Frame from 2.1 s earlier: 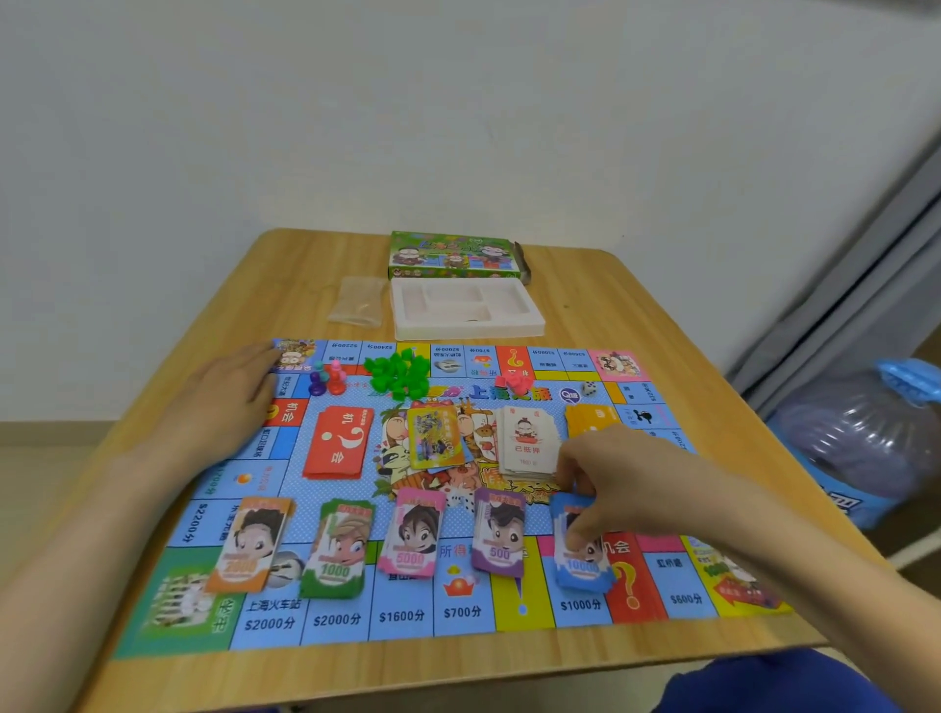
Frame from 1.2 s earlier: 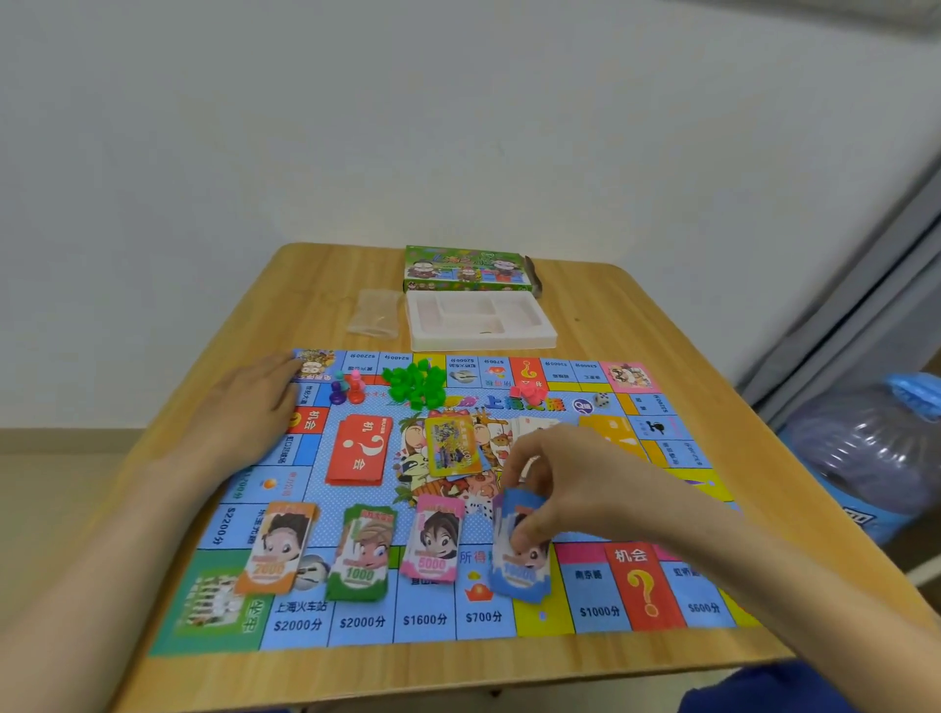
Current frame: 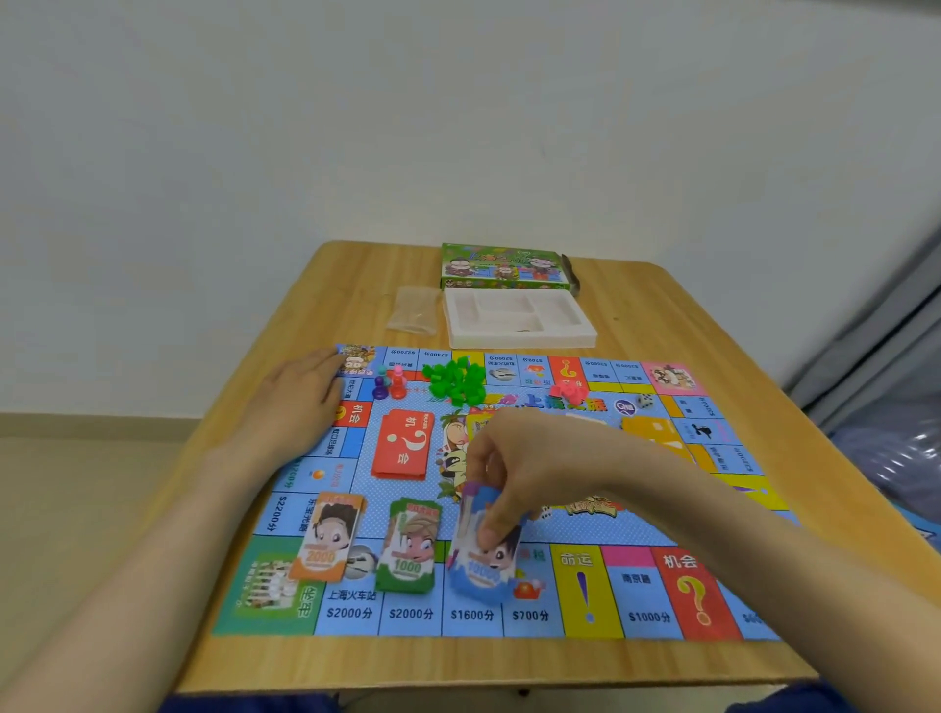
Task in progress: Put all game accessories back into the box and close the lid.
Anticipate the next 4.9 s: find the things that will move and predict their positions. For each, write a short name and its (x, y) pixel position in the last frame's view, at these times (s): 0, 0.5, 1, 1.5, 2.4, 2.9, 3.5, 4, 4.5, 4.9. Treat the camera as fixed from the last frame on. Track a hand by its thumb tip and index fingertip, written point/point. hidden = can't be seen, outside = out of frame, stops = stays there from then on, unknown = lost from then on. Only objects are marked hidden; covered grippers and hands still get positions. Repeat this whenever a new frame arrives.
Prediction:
blue play money stack: (487, 544) (484, 548) (485, 552) (413, 549) (381, 541) (335, 541) (340, 544) (504, 509) (503, 511) (514, 506)
left hand: (345, 376)/(342, 346) (344, 375)/(341, 346) (344, 376)/(341, 347) (345, 373)/(341, 343) (342, 373)/(341, 345) (339, 374)/(340, 347) (341, 374)/(340, 346) (439, 356)/(446, 340) (513, 507)/(532, 456) (517, 498)/(529, 439)
right hand: (472, 540)/(479, 497) (465, 549)/(477, 484) (463, 551)/(475, 498) (392, 550)/(408, 501) (368, 542)/(381, 509) (320, 538)/(360, 498) (326, 540)/(335, 486) (487, 513)/(514, 487) (492, 519)/(492, 492) (503, 507)/(492, 448)

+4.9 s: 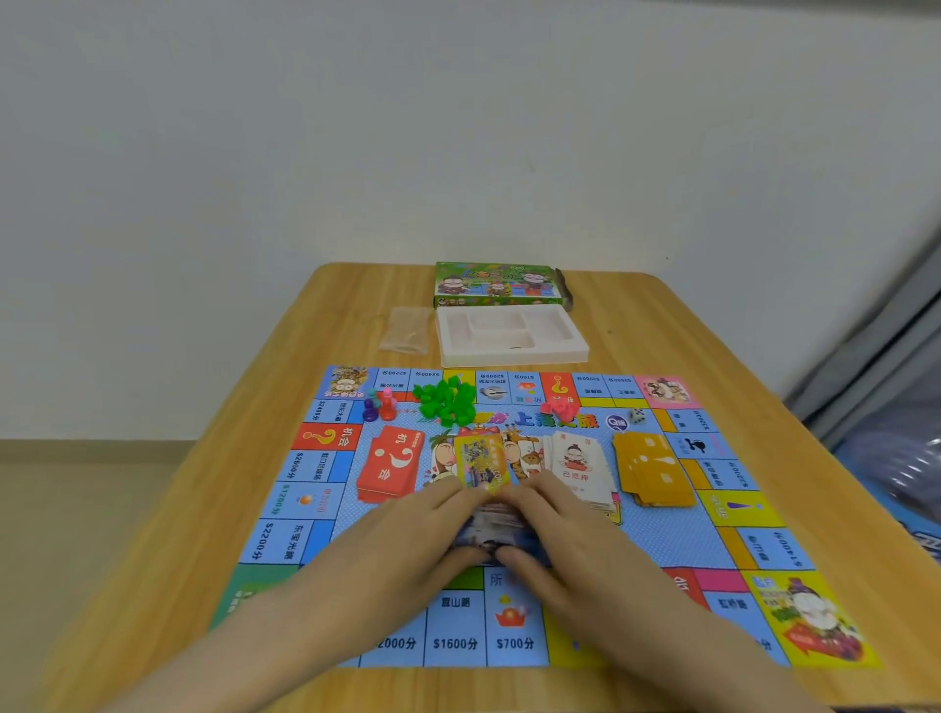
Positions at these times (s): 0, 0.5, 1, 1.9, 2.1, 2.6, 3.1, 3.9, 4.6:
blue play money stack: (497, 531) (504, 538) (528, 453) (393, 370) (387, 373) (428, 354) (475, 385) (486, 408) (467, 388)
small clear plastic bag: (406, 331) (406, 331) (406, 331) (406, 331) (407, 325) (474, 333) (515, 406) (526, 393) (530, 419)
left hand: (500, 523)/(513, 461) (484, 569)/(486, 542) (605, 444)/(572, 471) (432, 360)/(410, 384) (428, 362)/(410, 381) (476, 345)/(459, 369) (519, 380)/(505, 422) (504, 409)/(491, 428) (491, 408)/(488, 411)
right hand: (485, 532)/(475, 471) (499, 537)/(497, 527) (543, 432)/(503, 402) (424, 344)/(412, 351) (420, 356)/(410, 358) (484, 341)/(496, 333) (502, 417)/(501, 399) (538, 412)/(531, 382) (500, 459)/(507, 376)

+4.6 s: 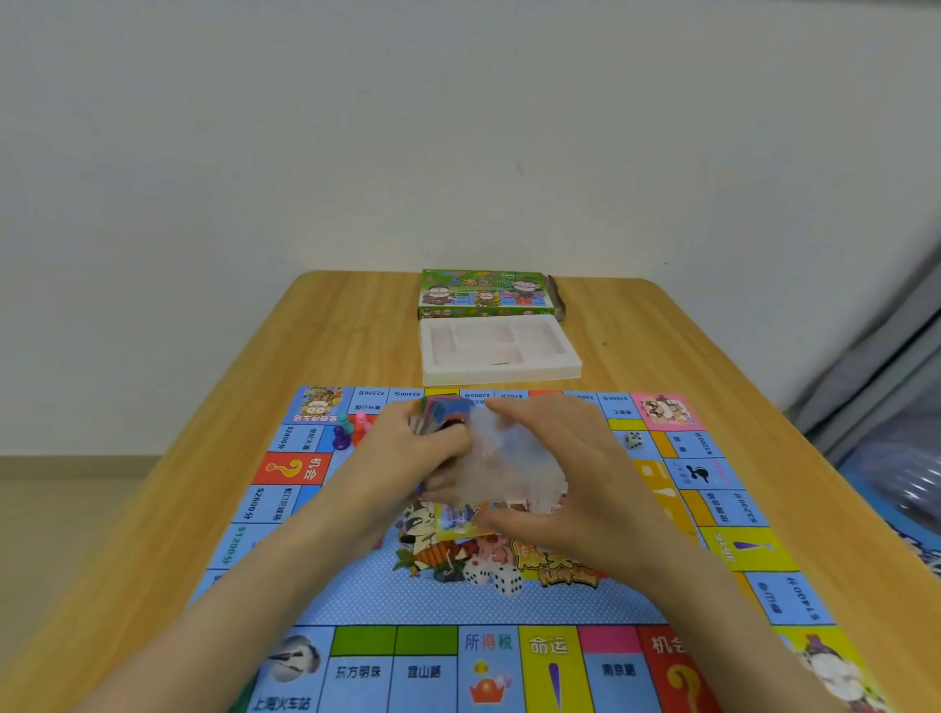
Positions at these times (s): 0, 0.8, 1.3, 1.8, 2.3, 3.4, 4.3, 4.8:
blue play money stack: (441, 419) (409, 411) (410, 409) (402, 401) (389, 403) (464, 431) (485, 457) (497, 484)
small clear plastic bag: (507, 463) (617, 332) (601, 360) stops
rubber band: hidden hidden hidden (497, 364) (493, 353) (511, 421) (496, 442) (483, 488)
left hand: (470, 440)/(464, 446) (460, 401)/(428, 424) (458, 400)/(423, 427) (467, 402)/(433, 433) (460, 397)/(425, 429) (517, 456)/(534, 419) (523, 505)/(539, 416) (532, 542)/(570, 466)
right hand: (476, 504)/(485, 407) (596, 343)/(636, 328) (619, 328)/(606, 319) (497, 353)/(494, 360) (491, 341)/(493, 342) (534, 423)/(505, 430) (468, 469)/(459, 434) (472, 499)/(461, 484)

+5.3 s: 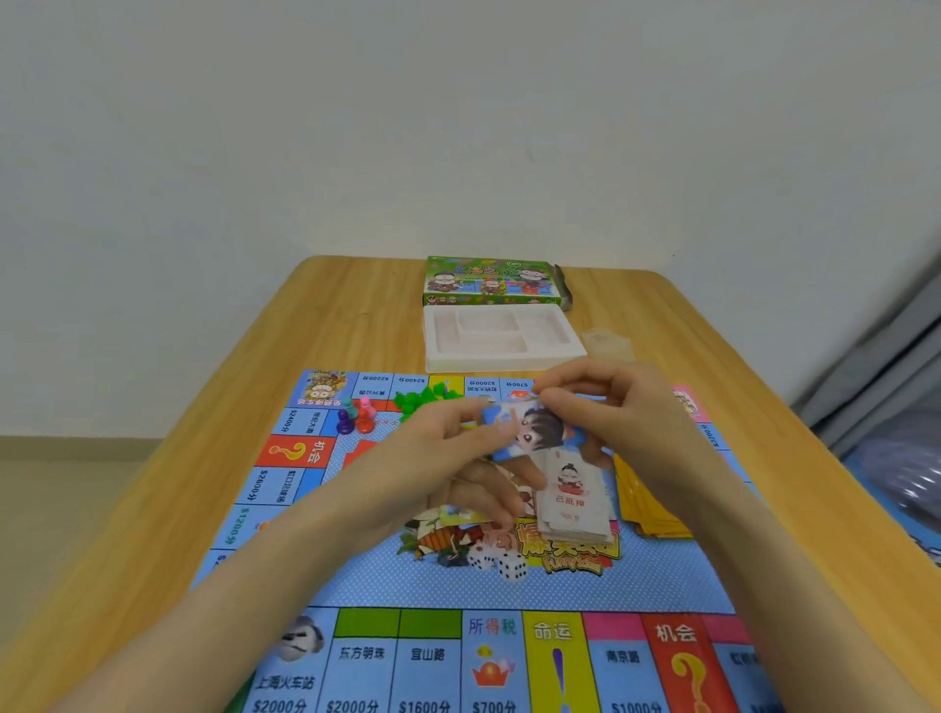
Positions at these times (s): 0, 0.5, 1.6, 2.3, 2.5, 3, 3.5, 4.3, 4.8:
blue play money stack: (529, 429) (435, 383) (449, 331) (488, 326) stops
small clear plastic bag: (609, 347) (609, 347) (609, 347) (611, 348) (629, 301) (423, 356) (438, 368) (459, 397) (381, 326)
rubber band: (518, 428) (497, 398) hidden hidden hidden hidden hidden hidden hidden
left hand: (525, 424)/(543, 428) (487, 382)/(508, 412) (469, 409)/(497, 410) (467, 414)/(495, 419) (479, 409)/(491, 395) (505, 422)/(467, 297) (491, 396)/(481, 324) (519, 432)/(506, 358) (417, 326)/(404, 279)
right hand: (539, 392)/(537, 398) (505, 426)/(495, 386) (498, 353)/(471, 341) (644, 365)/(647, 376) (649, 316)/(638, 319) (490, 424)/(442, 402) (474, 413)/(446, 408) (521, 434)/(495, 413) (483, 396)/(462, 353)

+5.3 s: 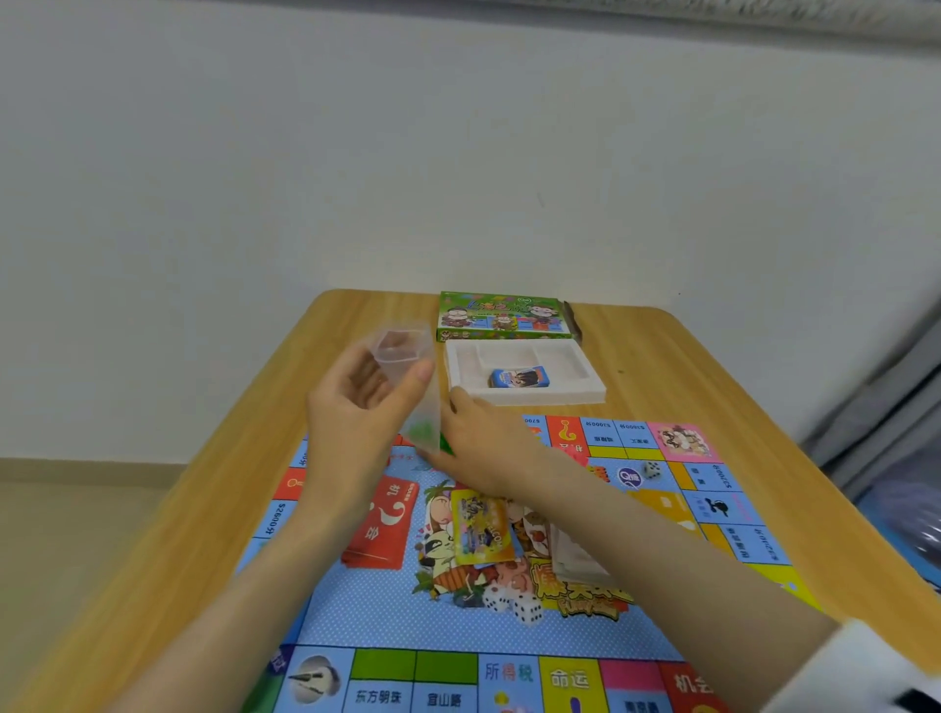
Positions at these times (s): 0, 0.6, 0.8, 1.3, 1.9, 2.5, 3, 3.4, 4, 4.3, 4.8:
small clear plastic bag: (410, 382) (400, 398) (404, 404) (478, 436) (474, 438) (470, 437) (439, 411) (402, 388) (386, 384) (383, 386) (399, 410)
bunch of green toy houses: (438, 442) (464, 441) (487, 427) (558, 363) (494, 382) (486, 397) (446, 438) (411, 411) (395, 404) (395, 408) (408, 431)
left hand: (431, 364)/(419, 329) (444, 375)/(433, 336) (454, 382)/(442, 348) (508, 448)/(496, 387) (507, 441)/(495, 401) (501, 439)/(488, 395) (472, 396)/(458, 357) (421, 355)/(409, 326) (406, 347)/(393, 321) (413, 352)/(398, 322) (435, 374)/(427, 347)
right hand: (416, 441)/(429, 403) (440, 410)/(453, 418) (463, 370)/(491, 413) (564, 288)/(554, 333) (464, 273)/(495, 325) (478, 273)/(490, 328) (513, 395)/(514, 395) (476, 454)/(479, 435) (402, 437)/(409, 392) (429, 431)/(446, 431) (414, 432)/(428, 409)

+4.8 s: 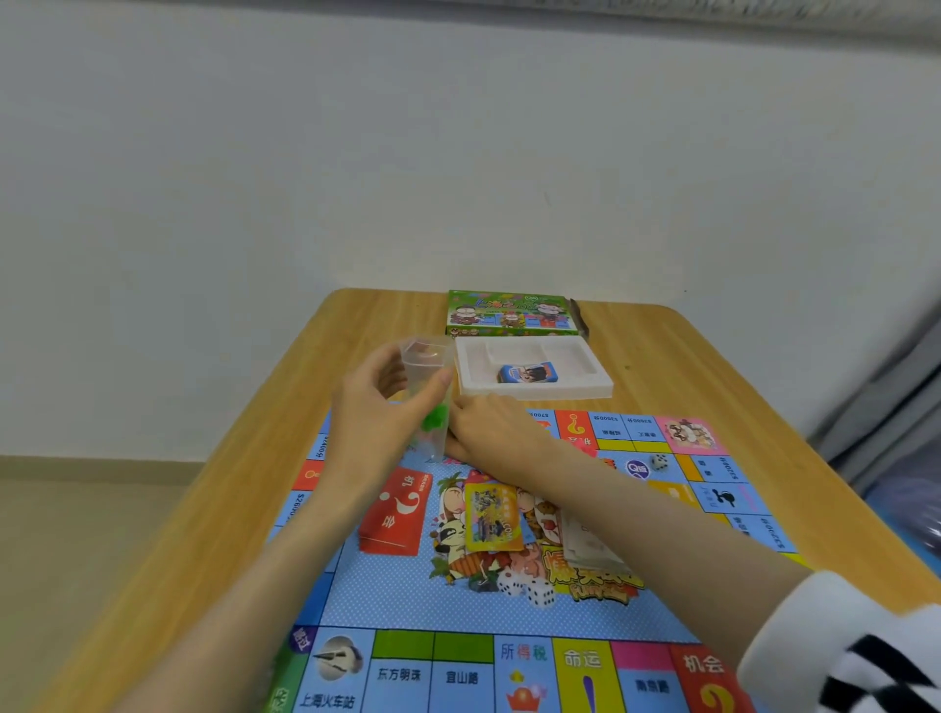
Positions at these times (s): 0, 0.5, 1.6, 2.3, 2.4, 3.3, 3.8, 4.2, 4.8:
small clear plastic bag: (428, 394) (432, 396) (471, 420) (491, 441) (490, 440) (485, 432) (481, 431) (464, 416) (462, 413)
bunch of green toy houses: (434, 416) (436, 420) (469, 447) (488, 464) (487, 465) (479, 445) (477, 449) (465, 426) (464, 426)
left hand: (450, 368)/(443, 341) (451, 373)/(441, 340) (494, 415)/(484, 378) (517, 438)/(508, 390) (517, 438)/(510, 391) (508, 427)/(503, 385) (509, 422)/(497, 388) (485, 404)/(476, 372) (484, 405)/(478, 373)
right hand: (427, 426)/(440, 403) (431, 414)/(451, 414) (541, 350)/(538, 353) (505, 275)/(518, 317) (487, 273)/(501, 321) (485, 271)/(488, 316) (463, 297)/(459, 335) (523, 345)/(517, 367) (505, 518)/(487, 512)

